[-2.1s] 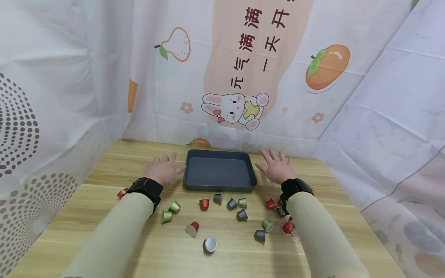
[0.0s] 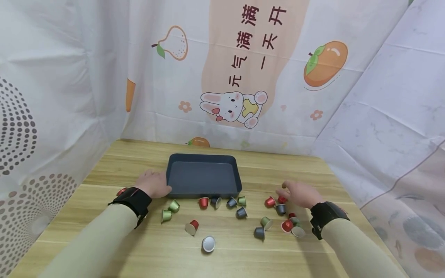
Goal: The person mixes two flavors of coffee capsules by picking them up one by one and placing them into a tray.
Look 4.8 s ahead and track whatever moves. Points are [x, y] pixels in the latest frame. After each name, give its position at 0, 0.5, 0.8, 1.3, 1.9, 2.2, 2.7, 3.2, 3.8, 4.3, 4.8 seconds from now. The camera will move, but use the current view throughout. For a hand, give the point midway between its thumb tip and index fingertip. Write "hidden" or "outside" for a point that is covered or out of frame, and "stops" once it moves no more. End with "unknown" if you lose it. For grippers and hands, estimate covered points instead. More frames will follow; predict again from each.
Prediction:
dark gray rectangular tray: [203, 176] [200, 177] [198, 180] stops
red coffee capsule: [282, 199] [282, 196] [283, 195] [283, 195] [284, 190] [283, 186] [275, 178] [254, 165] [233, 169] [223, 176] [221, 185]
left hand: [169, 182] [165, 189] [162, 192] [159, 197] [158, 199] [160, 195] [158, 190] [156, 186] stops
right hand: [284, 193] [285, 201] [284, 201] [285, 201] [287, 194] [285, 188] [278, 179] [257, 170] [235, 172] [226, 178] [224, 187]

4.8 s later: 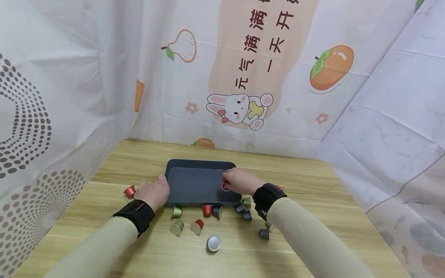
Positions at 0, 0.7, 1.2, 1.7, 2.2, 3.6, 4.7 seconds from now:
right hand: [229, 187] [228, 195] [229, 195] [227, 189] [245, 183] [277, 214] [280, 211]

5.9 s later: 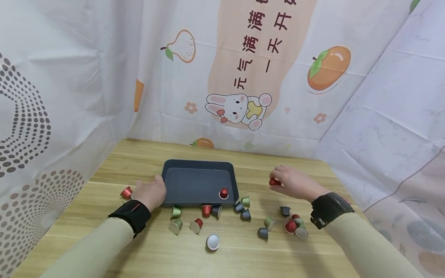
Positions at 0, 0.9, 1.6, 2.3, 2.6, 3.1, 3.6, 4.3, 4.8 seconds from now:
red coffee capsule: [275, 182] [265, 166] [249, 161] [240, 165] [235, 167] [229, 174] [219, 183] [215, 193] [215, 194]
right hand: [276, 187] [267, 169] [252, 165] [241, 168] [238, 171] [232, 177] [223, 186] [219, 196] [218, 197]

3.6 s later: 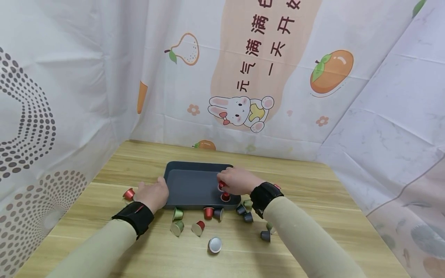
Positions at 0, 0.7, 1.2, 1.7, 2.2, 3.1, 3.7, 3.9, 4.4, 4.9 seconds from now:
red coffee capsule: [222, 185] [217, 195] stops
right hand: [225, 188] [221, 198] [220, 199] [220, 194] [229, 183] [255, 178] [271, 187] [277, 192] [286, 208] [287, 216]

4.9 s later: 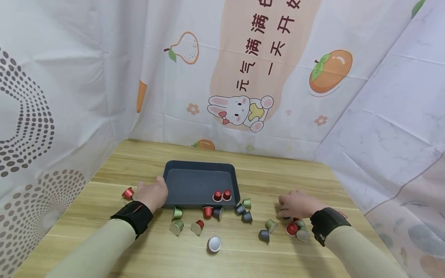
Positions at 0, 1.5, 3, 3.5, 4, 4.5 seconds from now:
dark gray coffee capsule: [284, 210] [272, 186] [237, 170] [224, 174] [212, 180] [206, 190]
right hand: [286, 215] [273, 189] [240, 173] [227, 177] [215, 184] [209, 193]

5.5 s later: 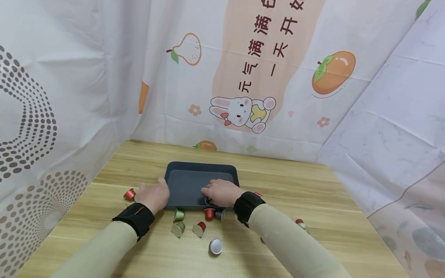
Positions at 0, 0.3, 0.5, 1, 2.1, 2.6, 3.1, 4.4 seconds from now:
right hand: [211, 202] [212, 201] [212, 200] [216, 197] [255, 193] [266, 197] [278, 203] [300, 229]

